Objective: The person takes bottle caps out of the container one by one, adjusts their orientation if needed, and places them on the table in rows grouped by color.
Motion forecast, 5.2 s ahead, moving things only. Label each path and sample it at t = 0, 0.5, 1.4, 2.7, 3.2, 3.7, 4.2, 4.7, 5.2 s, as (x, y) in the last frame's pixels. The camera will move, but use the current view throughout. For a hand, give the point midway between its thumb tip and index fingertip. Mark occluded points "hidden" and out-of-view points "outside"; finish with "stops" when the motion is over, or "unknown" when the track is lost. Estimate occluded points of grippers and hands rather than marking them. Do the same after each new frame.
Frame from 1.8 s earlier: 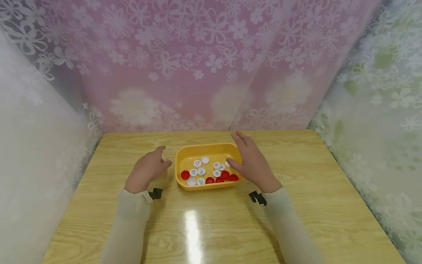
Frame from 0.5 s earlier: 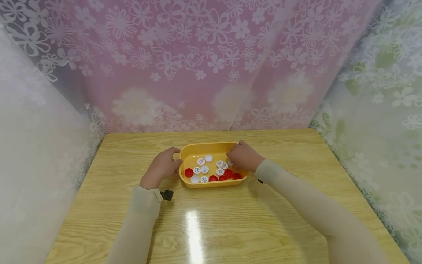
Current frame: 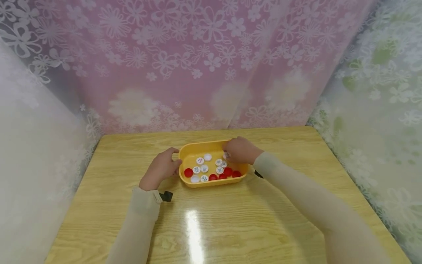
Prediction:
white bottle cap with printed character: (226, 155) (212, 164) (192, 198) (188, 208) stops
white bottle cap with printed character: (219, 162) (219, 162) (219, 162) (219, 162) (219, 162) (219, 162) (220, 164) (220, 163) (216, 151)
left hand: (186, 156) (185, 155) (185, 155) (188, 157) (187, 160) (189, 163) stops
right hand: (232, 156) (216, 166) (196, 200) (194, 208) (196, 203) (226, 159) (225, 161) (226, 166) (220, 154)

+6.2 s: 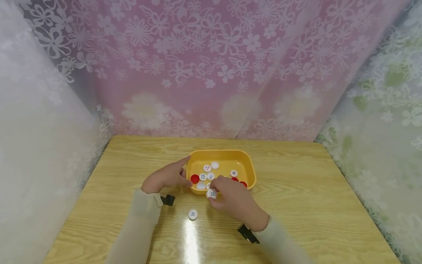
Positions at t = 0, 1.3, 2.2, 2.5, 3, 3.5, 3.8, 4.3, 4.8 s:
white bottle cap with printed character: (212, 194) (203, 215) stops
left hand: (196, 170) (196, 169) (199, 171) (199, 172) (193, 180) stops
right hand: (214, 196) (207, 216) (215, 202) (241, 183) (245, 168) (241, 171) stops

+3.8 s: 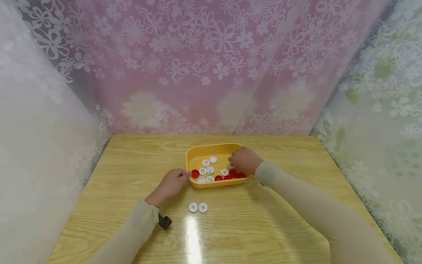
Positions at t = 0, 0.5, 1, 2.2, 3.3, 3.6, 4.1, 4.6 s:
white bottle cap with printed character: (231, 166) (230, 166) hidden (220, 204) (216, 213) stops
left hand: (194, 177) (193, 177) (193, 176) (193, 175) (194, 163) stops
right hand: (240, 165) (238, 167) (237, 166) (227, 204) (223, 213) (222, 203) (231, 163) (226, 158)

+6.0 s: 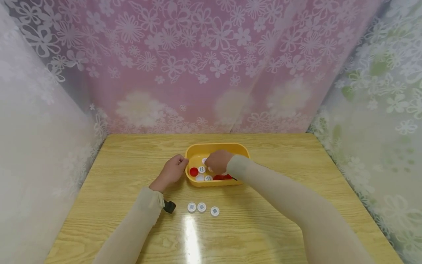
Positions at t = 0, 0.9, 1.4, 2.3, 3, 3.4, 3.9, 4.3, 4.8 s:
white bottle cap with printed character: (210, 169) hidden hidden hidden hidden (212, 169) (228, 207) (224, 216) (220, 218)
right hand: (214, 170) (216, 172) (214, 171) (215, 168) (216, 165) (219, 172) (237, 207) (231, 217) (227, 218)

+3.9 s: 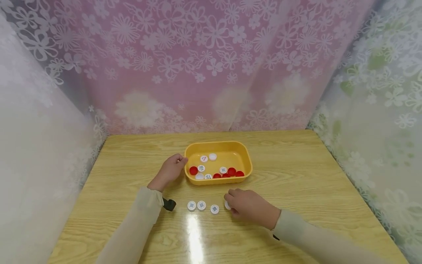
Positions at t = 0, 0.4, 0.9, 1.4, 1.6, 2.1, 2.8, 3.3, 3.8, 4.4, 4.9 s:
white bottle cap with printed character: (227, 205) (224, 214) (220, 216) (219, 207) stops
plain white bottle cap: (212, 156) (212, 156) (212, 156) (212, 156) (212, 156) (212, 156) (212, 158) (213, 159) (213, 158) (212, 158) (231, 202)
right hand: (236, 205) (231, 214) (227, 216) (226, 208) (225, 207) (221, 193) (221, 156) (221, 160) (227, 162) (217, 161) (233, 201)

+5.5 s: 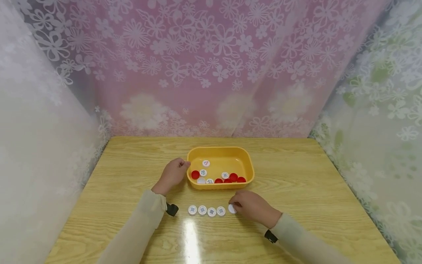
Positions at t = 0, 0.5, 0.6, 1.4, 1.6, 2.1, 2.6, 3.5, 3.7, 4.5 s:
right hand: (236, 206) (235, 213) (234, 213) (231, 180) (232, 173) (227, 176) (229, 177) (225, 175) stops

